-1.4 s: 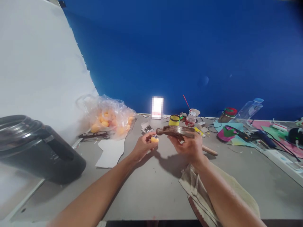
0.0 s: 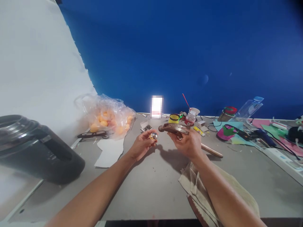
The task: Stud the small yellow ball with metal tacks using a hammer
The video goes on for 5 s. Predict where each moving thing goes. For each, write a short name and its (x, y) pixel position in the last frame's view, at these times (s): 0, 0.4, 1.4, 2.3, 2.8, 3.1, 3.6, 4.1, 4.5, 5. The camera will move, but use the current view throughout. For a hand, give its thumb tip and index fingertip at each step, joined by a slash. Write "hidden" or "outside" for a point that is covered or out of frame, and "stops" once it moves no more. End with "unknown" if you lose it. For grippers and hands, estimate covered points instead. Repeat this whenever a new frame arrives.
claw hammer with wooden handle: (181, 129) (198, 143) (192, 146) stops
small yellow ball studded with tacks: (153, 136) (147, 137) (135, 135) (137, 136) (139, 134) (143, 134) (154, 138) stops
left hand: (156, 141)/(156, 132) (146, 133)/(149, 131) (134, 123)/(138, 132) (131, 123)/(140, 133) (135, 124)/(142, 130) (145, 131)/(147, 127) (157, 140)/(157, 133) (156, 138)/(156, 132) (156, 138)/(155, 133) (158, 140)/(157, 134)
right hand: (169, 132)/(173, 133) (171, 139)/(171, 139) (148, 127)/(149, 127) (149, 130)/(148, 131) (149, 125)/(147, 127) (153, 132)/(153, 132) (162, 133)/(161, 133) (162, 132)/(163, 135) (161, 136)/(161, 136) (159, 138)/(159, 139)

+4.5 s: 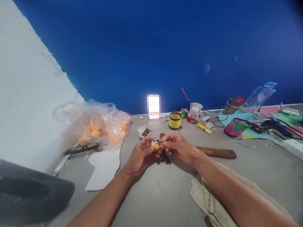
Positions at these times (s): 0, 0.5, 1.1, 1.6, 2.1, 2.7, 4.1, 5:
left hand: (157, 147)/(155, 139) (159, 149)/(158, 139) (161, 150)/(157, 140) (159, 148)/(155, 141) (157, 149)/(154, 144) (162, 150)/(153, 142) (163, 156)/(156, 145) (164, 154)/(161, 144)
right hand: (162, 144)/(163, 143) (161, 146)/(161, 146) (160, 147)/(161, 147) (161, 145)/(162, 147) (159, 146)/(161, 148) (161, 145)/(162, 146) (164, 149)/(163, 151) (160, 147)/(163, 146)

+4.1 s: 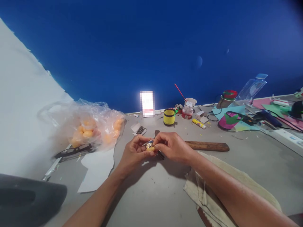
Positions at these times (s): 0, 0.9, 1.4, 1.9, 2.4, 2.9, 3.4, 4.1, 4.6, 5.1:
claw hammer with wooden handle: (193, 146) (193, 146) (193, 146) (193, 146) (193, 146) (193, 146) (193, 146) (197, 146) (169, 129) (164, 135)
small yellow ball studded with tacks: (151, 146) (152, 146) (151, 145) (151, 144) (150, 146) (151, 146) (151, 144) (144, 140) (145, 143) (145, 145)
left hand: (156, 153)/(149, 143) (157, 151)/(154, 141) (152, 143)/(153, 137) (156, 146)/(156, 138) (152, 145)/(155, 138) (150, 142)/(156, 137) (154, 144)/(157, 135) (147, 142)/(146, 132) (151, 146)/(149, 137) (152, 149)/(150, 138)
right hand: (158, 146)/(156, 148) (152, 144)/(156, 143) (151, 151)/(152, 143) (155, 148)/(152, 141) (153, 148)/(150, 143) (152, 151)/(147, 142) (153, 149)/(147, 140) (165, 147)/(165, 144) (159, 136)/(160, 132) (158, 140)/(159, 136)

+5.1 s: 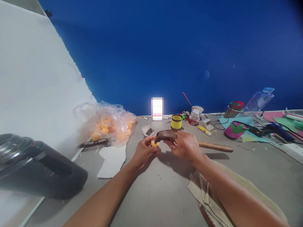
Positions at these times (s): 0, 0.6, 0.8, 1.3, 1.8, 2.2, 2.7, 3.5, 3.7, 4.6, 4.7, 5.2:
claw hammer with wooden handle: (172, 135) (173, 135) (177, 133) (174, 134) (175, 134) (177, 132) (172, 135) (176, 132) (173, 134) (178, 130) (174, 134) (202, 142)

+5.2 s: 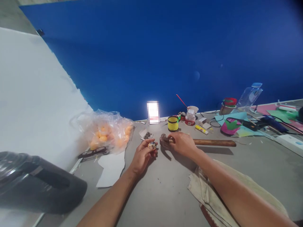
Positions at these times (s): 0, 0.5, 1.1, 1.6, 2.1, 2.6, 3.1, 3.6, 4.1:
claw hammer with wooden handle: (198, 142) (193, 146) stops
small yellow ball studded with tacks: (152, 146) (148, 149) (137, 146) (139, 146) (139, 146) (149, 142) (152, 146) stops
left hand: (155, 146)/(154, 141) (149, 142)/(152, 143) (136, 136)/(138, 142) (133, 135)/(140, 142) (135, 136)/(141, 141) (150, 142)/(150, 135) (159, 148)/(154, 138) (158, 149)/(156, 140) (159, 150)/(155, 141)
right hand: (170, 143)/(169, 140) (169, 139)/(169, 142) (147, 137)/(144, 135) (148, 136)/(147, 137) (146, 132)/(146, 135) (155, 133)/(157, 130) (162, 142)/(163, 141) (159, 144)/(161, 146) (157, 147)/(159, 147)

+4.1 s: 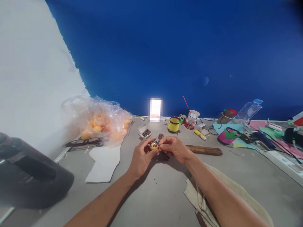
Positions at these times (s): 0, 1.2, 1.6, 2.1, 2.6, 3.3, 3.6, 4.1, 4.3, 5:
claw hammer with wooden handle: (192, 149) (192, 149) (192, 149) (192, 149) (192, 149) (195, 148) (193, 149) (199, 147) stops
right hand: (159, 147)/(160, 147) (158, 149)/(159, 148) (156, 148)/(157, 147) (156, 147)/(160, 147) (158, 148)/(162, 147) (171, 143)/(166, 140) (167, 150)/(166, 146) (166, 138)/(168, 138) (163, 142)/(165, 143) (169, 139)/(167, 139)

